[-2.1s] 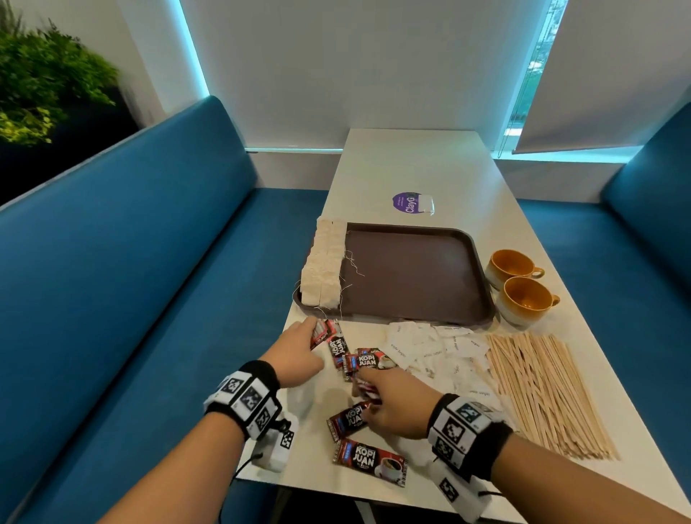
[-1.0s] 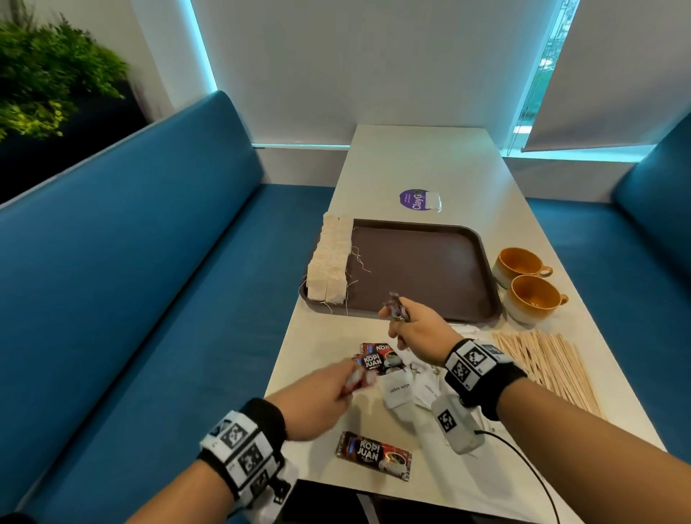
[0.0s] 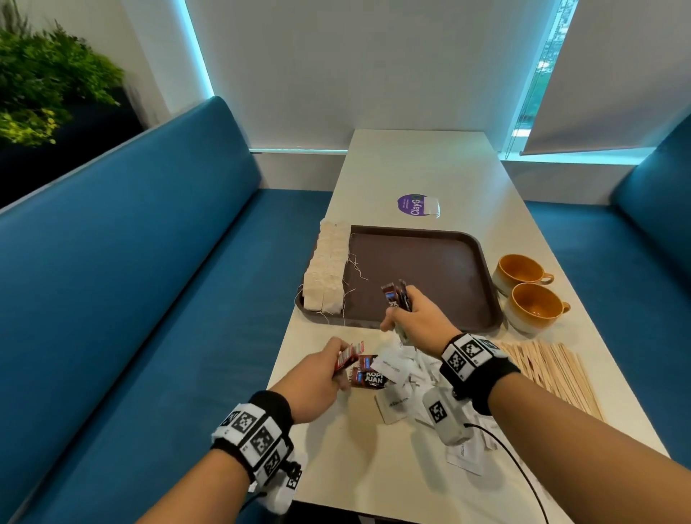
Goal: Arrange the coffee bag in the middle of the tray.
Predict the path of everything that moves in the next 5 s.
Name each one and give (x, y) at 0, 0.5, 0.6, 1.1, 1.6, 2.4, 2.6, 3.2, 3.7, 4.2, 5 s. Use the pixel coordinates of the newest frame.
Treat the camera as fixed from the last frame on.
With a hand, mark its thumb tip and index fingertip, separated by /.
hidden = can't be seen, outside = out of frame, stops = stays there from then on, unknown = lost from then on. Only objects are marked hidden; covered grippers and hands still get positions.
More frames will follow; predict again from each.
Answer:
bunch of Kopi Juan coffee sachets: (349, 358) (355, 390) (344, 392) (342, 375) (322, 350) (373, 379) (382, 379) (373, 380) (358, 385) (347, 371) (328, 369)
Kopi Juan coffee sachet: hidden hidden hidden hidden hidden hidden hidden hidden (415, 354) (388, 378) (380, 345)
left hand: (338, 377)/(350, 363) (347, 398)/(358, 393) (339, 397)/(343, 392) (337, 401)/(334, 376) (339, 356)/(338, 347) (394, 356)/(402, 360) (403, 368)/(410, 361) (387, 363)/(401, 360) (381, 358)/(386, 367) (382, 364)/(381, 359) (351, 345)/(354, 349)
right hand: (390, 311)/(391, 306) (362, 366)/(367, 353) (362, 371)/(368, 355) (355, 360)/(359, 343) (409, 287)/(412, 281) (403, 388)/(384, 350) (396, 397)/(372, 357) (390, 376)/(386, 348) (406, 361)/(409, 352) (411, 380)/(397, 378) (403, 348)/(403, 334)

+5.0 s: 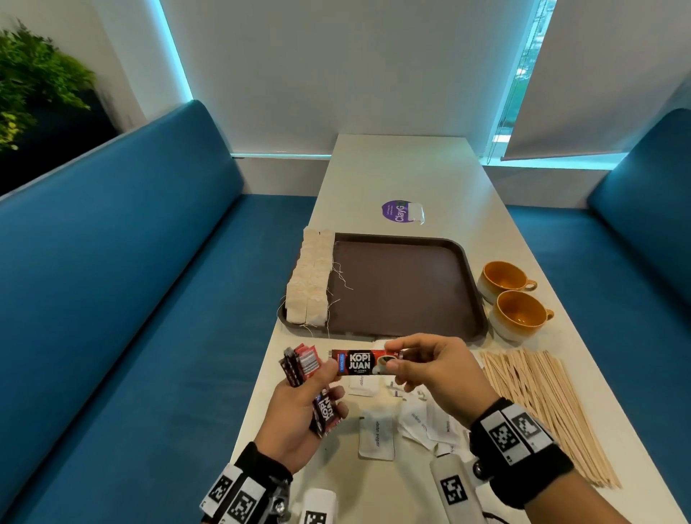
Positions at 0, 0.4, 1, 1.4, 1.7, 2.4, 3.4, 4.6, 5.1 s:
bunch of Kopi Juan coffee sachets: (311, 389) (294, 387) hidden hidden hidden (305, 375) (311, 384) (307, 342) (300, 338)
Kopi Juan coffee sachet: (365, 362) (373, 251) (363, 245) (357, 241) stops
Kopi Juan coffee sachet: hidden hidden hidden hidden hidden (338, 356) (357, 387) (353, 247) (352, 245)
left hand: (335, 363)/(337, 367) (328, 385)/(315, 364) unknown
right hand: (389, 365)/(388, 349) (388, 260)/(391, 249) unknown

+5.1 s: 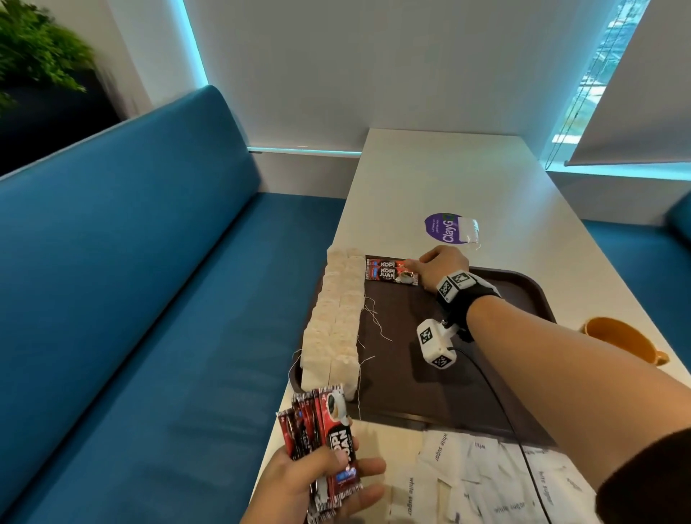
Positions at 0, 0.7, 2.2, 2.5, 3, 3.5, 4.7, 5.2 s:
bunch of Kopi Juan coffee sachets: (321, 449) (313, 396) (316, 398) (316, 410) (303, 399) (328, 408) (303, 422) (303, 424)
Kopi Juan coffee sachet: hidden (371, 374) (392, 283) stops
Kopi Juan coffee sachet: hidden hidden (352, 382) (371, 389) (382, 382) (374, 361) (389, 292) (391, 291)
left hand: (373, 489)/(376, 454) (347, 377)/(351, 374) (355, 410)/(350, 388) (350, 386)/(357, 391) (354, 395)/(341, 378) (384, 409)/(379, 389) (334, 414)/(345, 400) (338, 425)/(347, 410)
right hand: (404, 262)/(421, 265) (391, 367)/(385, 346) (369, 313)/(364, 305) (379, 377)/(381, 361) (406, 391)/(399, 368) (380, 389)/(383, 373) (403, 296)/(412, 289) (409, 285)/(420, 284)

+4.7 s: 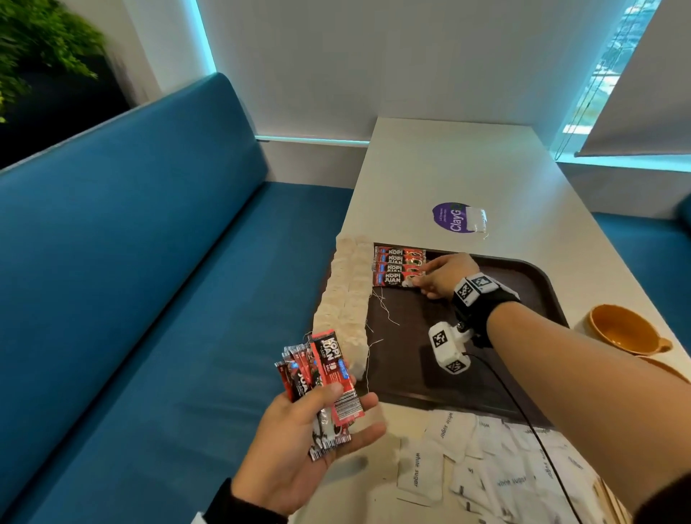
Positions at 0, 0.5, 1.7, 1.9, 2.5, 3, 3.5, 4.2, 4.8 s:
bunch of Kopi Juan coffee sachets: (316, 397) (316, 398) outside outside (312, 519) (315, 471) (319, 461) outside outside
Kopi Juan coffee sachet: hidden hidden outside outside (455, 395) (405, 287) stops
Kopi Juan coffee sachet: hidden hidden hidden hidden hidden hidden hidden (396, 475) outside
left hand: (346, 389)/(356, 377) (350, 399)/(358, 386) outside outside outside/(369, 487) (351, 482)/(355, 457) (368, 488)/(365, 459) outside outside
right hand: (411, 283)/(420, 276) (417, 271)/(428, 271) outside outside (513, 418)/(500, 389) (429, 294)/(429, 284) (418, 290)/(424, 286) (418, 500)/(414, 448) outside

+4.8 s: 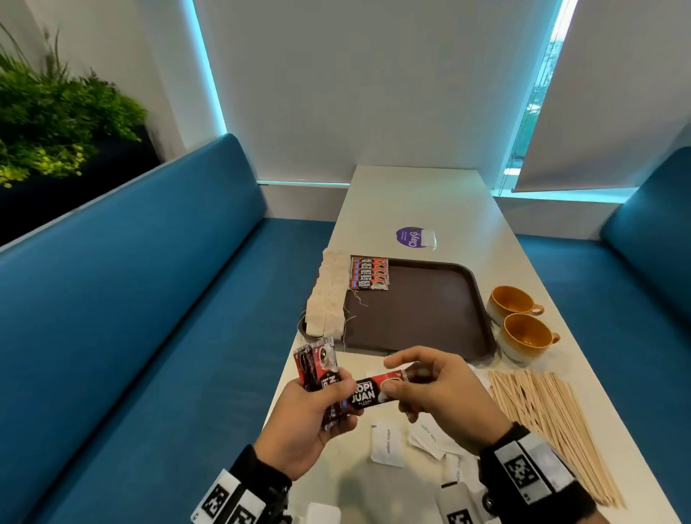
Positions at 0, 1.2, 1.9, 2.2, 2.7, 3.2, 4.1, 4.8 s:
bunch of Kopi Juan coffee sachets: (321, 380) (306, 377) (299, 361) (298, 360) (300, 365) (316, 377) (304, 380) (304, 368)
Kopi Juan coffee sachet: (373, 390) (367, 289) stops
Kopi Juan coffee sachet: hidden hidden (334, 353) (355, 363) (371, 373) (395, 296) (367, 297) (367, 294)
left hand: (355, 382)/(353, 380) (330, 390)/(333, 383) (330, 371)/(332, 364) (333, 363)/(335, 364) (338, 366)/(341, 367) (330, 394)/(342, 376) (323, 391)/(329, 379) (325, 381)/(329, 377)
right hand: (389, 387)/(389, 370) (379, 294)/(382, 288) (370, 281)/(372, 282) (368, 348)/(364, 340) (394, 379)/(395, 361) (411, 301)/(417, 288) (371, 300)/(381, 293) (377, 277)/(378, 277)

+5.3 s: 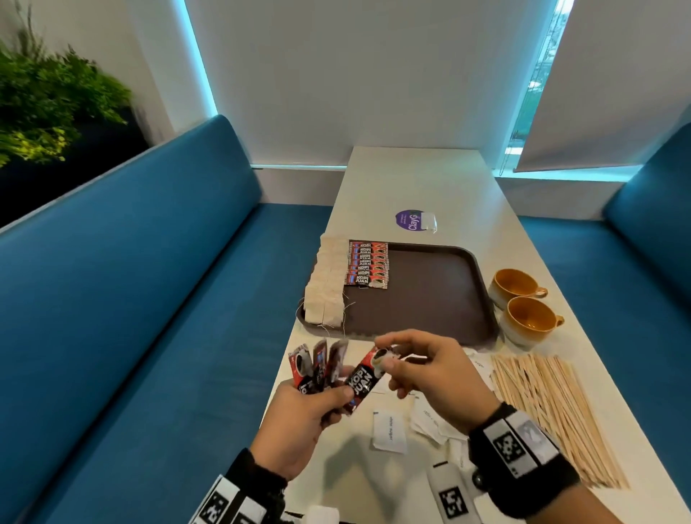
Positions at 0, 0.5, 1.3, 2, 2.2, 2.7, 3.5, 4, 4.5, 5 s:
bunch of Kopi Juan coffee sachets: (316, 373) (309, 383) (303, 379) (291, 360) (288, 349) (298, 344) (298, 364) (284, 349) (283, 339) (299, 357)
Kopi Juan coffee sachet: (365, 378) (376, 369) (365, 284) stops
Kopi Juan coffee sachet: hidden hidden (324, 369) (315, 348) (317, 331) (344, 343) (365, 293) stops
Kopi Juan coffee sachet: hidden hidden hidden hidden hidden hidden hidden (320, 339) (339, 341) (366, 299)
left hand: (349, 393)/(350, 376) (326, 386)/(344, 371) (327, 384)/(331, 377) (319, 366)/(321, 360) (322, 349)/(327, 342) (326, 340)/(331, 340) (314, 378)/(326, 359) (317, 358)/(319, 353) (321, 345)/(322, 340) (317, 367)/(328, 348)
right hand: (384, 365)/(378, 345) (401, 376)/(399, 358) (382, 288)/(381, 281) (370, 269)/(374, 266) (337, 309)/(342, 311) (362, 340)/(357, 334) (380, 295)/(382, 288) (364, 280)/(368, 285) (364, 338)/(360, 323) (378, 301)/(380, 292)

